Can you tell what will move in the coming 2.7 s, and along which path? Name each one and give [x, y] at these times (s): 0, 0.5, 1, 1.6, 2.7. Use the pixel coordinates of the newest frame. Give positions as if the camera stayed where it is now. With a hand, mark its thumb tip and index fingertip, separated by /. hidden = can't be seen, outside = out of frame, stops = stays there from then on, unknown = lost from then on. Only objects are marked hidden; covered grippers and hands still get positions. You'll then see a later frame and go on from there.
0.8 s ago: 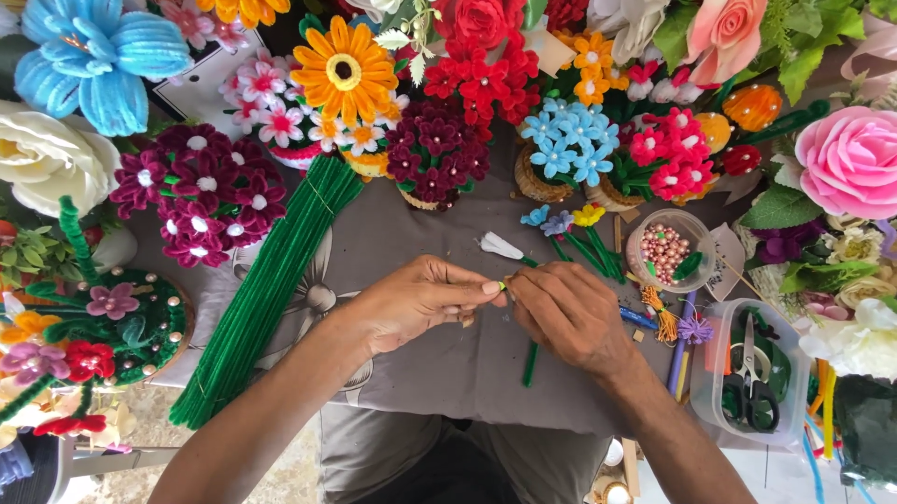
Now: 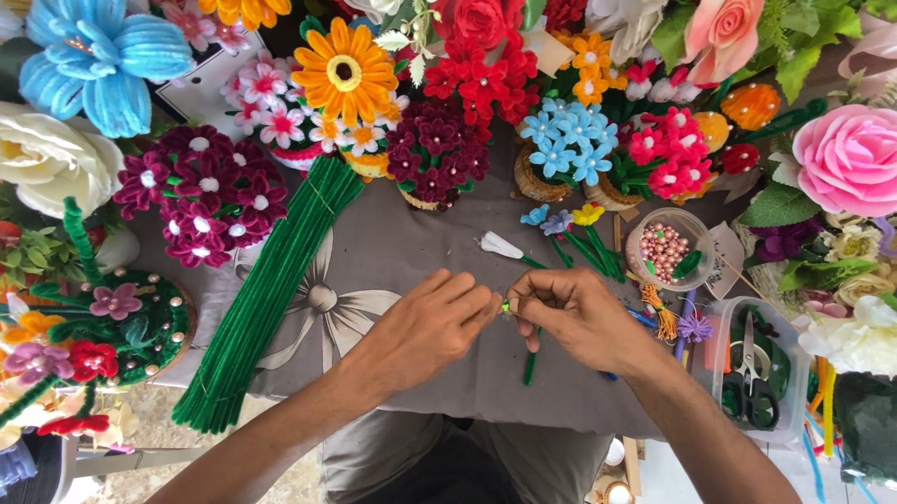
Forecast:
small lime-green pipe-cleaner flower piece: [505, 305] [459, 301] [461, 306] [463, 311] [488, 311]
left hand: [489, 311]/[487, 311] [490, 309]/[496, 322] stops
right hand: [523, 302]/[514, 324] [513, 304]/[498, 298] [516, 305]/[504, 305] [508, 309]/[502, 327] [507, 312]/[512, 332]

